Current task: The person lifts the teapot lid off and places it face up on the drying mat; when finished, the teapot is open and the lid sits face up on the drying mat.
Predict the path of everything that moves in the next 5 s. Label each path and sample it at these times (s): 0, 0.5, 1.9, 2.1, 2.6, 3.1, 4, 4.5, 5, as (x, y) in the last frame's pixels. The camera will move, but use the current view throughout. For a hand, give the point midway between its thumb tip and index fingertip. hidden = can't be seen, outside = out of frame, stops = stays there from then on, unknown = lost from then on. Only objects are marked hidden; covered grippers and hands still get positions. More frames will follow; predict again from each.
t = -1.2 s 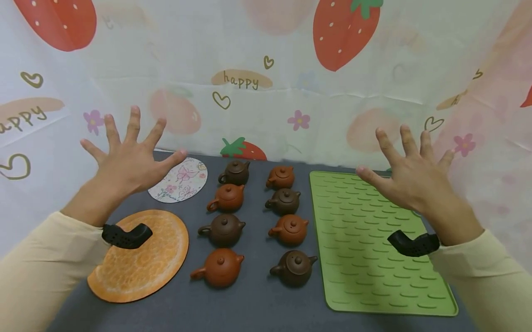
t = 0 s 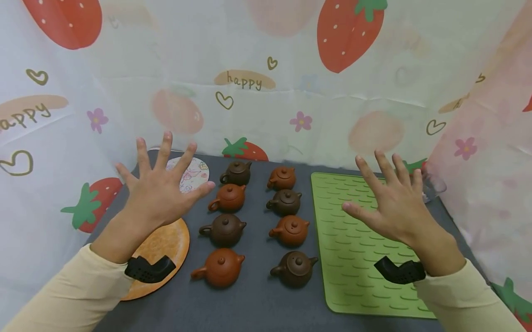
dark brown teapot lid: (298, 263) (298, 263) (298, 263) (298, 263) (298, 263) (295, 262) (294, 258) (310, 250) (346, 240)
left hand: (204, 164) (210, 174) (251, 220) (259, 229) (276, 244) (281, 256) (280, 262) stops
right hand: (343, 180) (333, 195) (299, 234) (295, 241) (292, 248) (291, 253) (295, 250) (307, 231) (340, 230)

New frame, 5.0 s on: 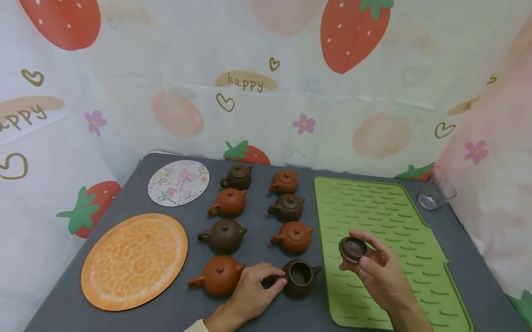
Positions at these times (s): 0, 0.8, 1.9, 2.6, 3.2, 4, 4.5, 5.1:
dark brown teapot lid: (353, 249) (429, 272) (426, 302) stops
left hand: (284, 270) (283, 270) (283, 270) (283, 265) (245, 246) (193, 243) (198, 258) (204, 268)
right hand: (346, 238) (416, 259) (409, 290) (421, 276) (409, 252) (326, 243) (276, 247) (236, 258)

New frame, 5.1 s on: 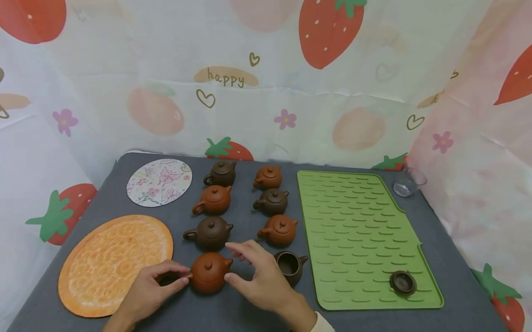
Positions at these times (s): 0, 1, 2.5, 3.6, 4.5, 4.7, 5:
red clay teapot lid: (209, 267) (209, 267) (240, 255) (332, 254) (355, 277) (354, 279) (351, 280)
right hand: (224, 254) (206, 261) (237, 239) (319, 243) (340, 266) (340, 269) (337, 271)

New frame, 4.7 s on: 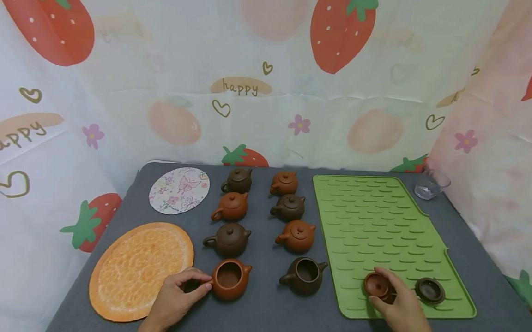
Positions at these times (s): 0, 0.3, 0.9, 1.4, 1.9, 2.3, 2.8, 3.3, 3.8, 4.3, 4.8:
left hand: (214, 273) (214, 273) (214, 273) (205, 257) (238, 233) (268, 223) (282, 219) (282, 224) stops
right hand: (361, 275) (358, 277) (360, 278) (367, 259) (348, 229) (325, 216) (307, 214) (296, 219) (292, 223) (291, 226) (294, 221)

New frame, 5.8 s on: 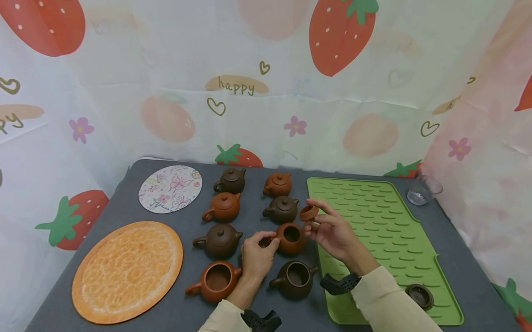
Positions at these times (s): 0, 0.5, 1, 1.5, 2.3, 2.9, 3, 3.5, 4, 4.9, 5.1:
small red clay teapot lid: (309, 213) (338, 210) (371, 216) (388, 234) (400, 261) (408, 270) (408, 270) (408, 269) (399, 265) stops
right hand: (304, 204) (331, 204) (359, 210) (373, 227) (382, 255) (389, 266) (389, 266) (388, 264) (381, 260) (379, 255) (382, 251)

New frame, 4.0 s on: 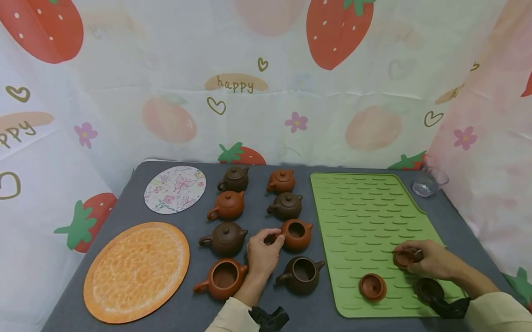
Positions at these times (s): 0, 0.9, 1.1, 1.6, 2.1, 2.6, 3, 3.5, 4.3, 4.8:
left hand: (279, 227) (278, 226) (280, 224) (263, 210) (218, 209) (205, 215) (208, 222) (213, 229) stops
right hand: (387, 253) (385, 249) (388, 245) (393, 226) (378, 215) (356, 212) (335, 207) (296, 197) (242, 212) (230, 219)

